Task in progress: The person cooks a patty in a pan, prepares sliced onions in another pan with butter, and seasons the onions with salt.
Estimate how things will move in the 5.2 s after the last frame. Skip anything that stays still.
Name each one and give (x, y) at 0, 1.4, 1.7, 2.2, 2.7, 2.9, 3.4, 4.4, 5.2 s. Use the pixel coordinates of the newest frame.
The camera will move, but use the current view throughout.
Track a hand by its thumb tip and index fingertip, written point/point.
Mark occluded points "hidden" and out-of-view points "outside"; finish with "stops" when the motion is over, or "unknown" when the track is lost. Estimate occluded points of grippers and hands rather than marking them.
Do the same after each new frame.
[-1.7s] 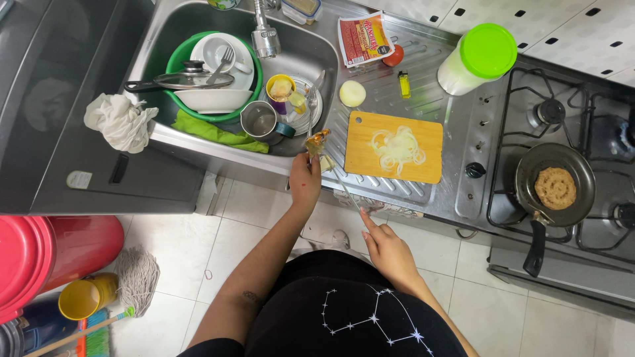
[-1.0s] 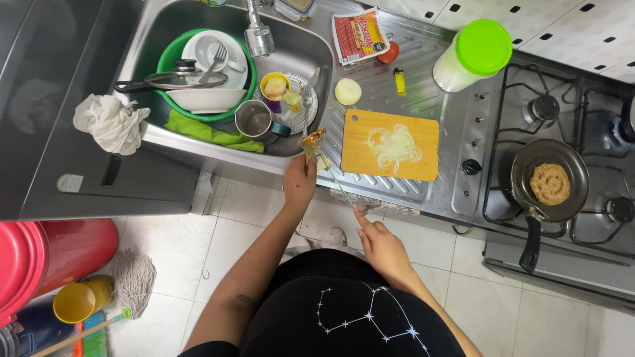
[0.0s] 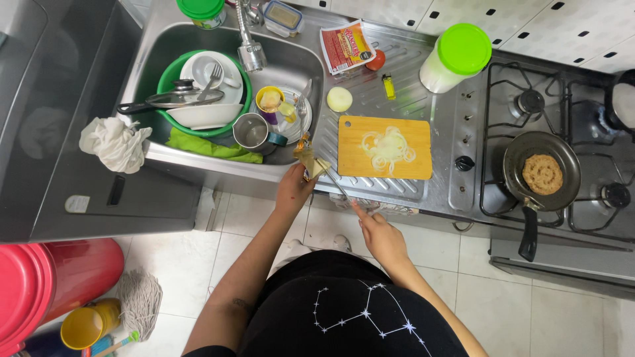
mint green kitchen knife: (340, 188) outside outside outside outside outside outside outside outside
butter stick in gold foil: (305, 153) (379, 84) (376, 89) stops
pat of butter: (319, 167) outside outside outside outside outside outside outside outside
small black frying pan: (623, 103) (623, 103) (623, 103) (623, 103) (623, 105) (631, 102) (628, 104) outside outside
left hand: (317, 179)/(309, 166) (397, 82)/(388, 86) (555, 162)/(551, 166) outside outside outside (632, 148)/outside outside (634, 167)/(625, 148)
right hand: (361, 224)/(354, 206) (608, 344)/outside outside outside outside outside outside outside outside

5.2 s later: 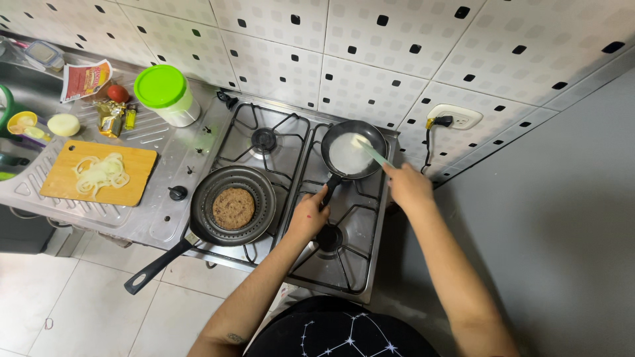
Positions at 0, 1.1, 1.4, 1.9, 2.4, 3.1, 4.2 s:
mint green kitchen knife: (381, 161) (385, 205) (402, 216) (394, 225) (279, 256) (126, 207) outside
pat of butter: (359, 142) (357, 172) (345, 153) stops
left hand: (327, 208)/(326, 188) (325, 206)/(326, 186) (324, 207)/(326, 187) (323, 219)/(308, 194) (221, 318)/(222, 296) outside outside
right hand: (389, 180)/(383, 165) (396, 237)/(392, 218) (409, 249)/(409, 229) (405, 245)/(400, 228) (292, 292)/(283, 259) (124, 245)/(126, 225) outside

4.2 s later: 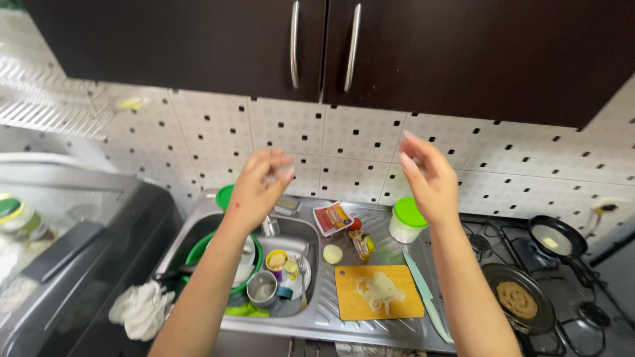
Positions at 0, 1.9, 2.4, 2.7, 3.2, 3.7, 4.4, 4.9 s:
dark brown wall cabinet door: (193, 45) (193, 45) (193, 45) (193, 45) outside outside hidden hidden
dark brown wall cabinet door: (466, 58) (466, 58) (466, 58) (466, 58) outside outside (365, 90) hidden

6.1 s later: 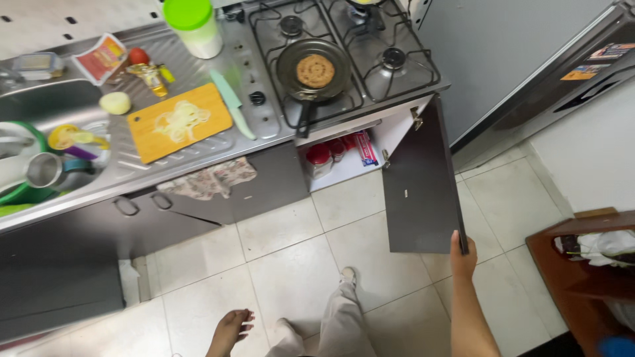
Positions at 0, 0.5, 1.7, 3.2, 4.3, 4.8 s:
dark base cabinet door: (424, 188) (443, 173) (454, 177) (349, 134) hidden hidden
lime green round lid: (188, 10) (188, 10) (188, 10) (188, 10) outside (173, 64)
left hand: (244, 310)/(251, 314) (332, 274)/(332, 278) (316, 256)/(310, 249) (158, 165)/(164, 172) outside (149, 50)/(149, 56)
right hand: (456, 233)/(455, 239) (478, 235)/(480, 235) (486, 233)/(489, 233) (298, 182)/(319, 174) (176, 31)/(203, 1) (180, 49)/(216, 11)

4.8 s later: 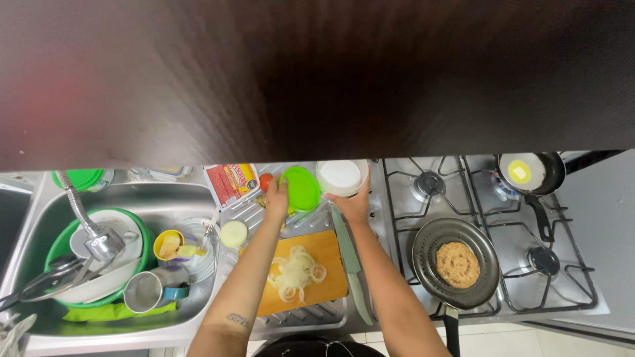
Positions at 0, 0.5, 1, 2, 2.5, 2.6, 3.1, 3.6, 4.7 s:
translucent plastic salt container: (341, 178) (346, 186) (308, 254) (387, 262) (372, 259) (360, 263) (350, 280) (356, 280) (348, 161)
left hand: (285, 178)/(279, 174) (340, 226)/(320, 164) (310, 297)/(275, 222) (387, 312)/(349, 221) (407, 300)/(345, 250) (397, 303)/(332, 259) (395, 318)/(326, 281) (403, 320)/(335, 283) (273, 257)/(249, 254)
right hand: (322, 196)/(369, 163) (332, 204)/(368, 177) (374, 263)/(379, 244) (450, 239)/(453, 238) (566, 139)/(566, 139) (561, 134)/(562, 133) (541, 152)/(551, 153) (551, 139)/(565, 150) (372, 159)/(372, 151)

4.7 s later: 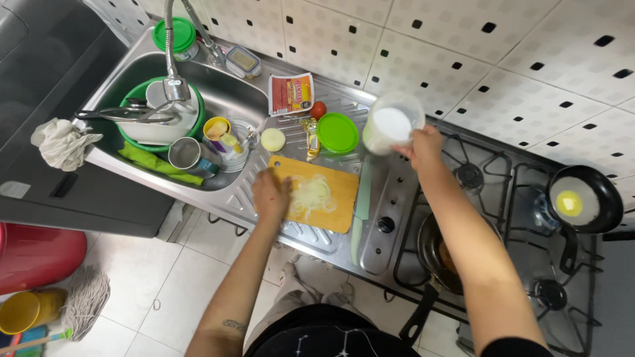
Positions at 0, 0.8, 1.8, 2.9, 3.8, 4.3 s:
wooden cutting board: (313, 194) (307, 192) (324, 222) (576, 223) (605, 212) (580, 204)
pile of sliced onions: (313, 196) (306, 190) (337, 225) (624, 224) (624, 211) (617, 208)
left hand: (290, 178)/(271, 167) (259, 186)/(252, 179) (276, 242)/(277, 227) (546, 242)/(533, 234) (590, 228)/(573, 218) (561, 226)/(552, 219)
right hand: (416, 131)/(420, 126) (345, 188)/(355, 191) (485, 268)/(476, 250) outside (595, 215)/(579, 196) (609, 206)/(594, 192)

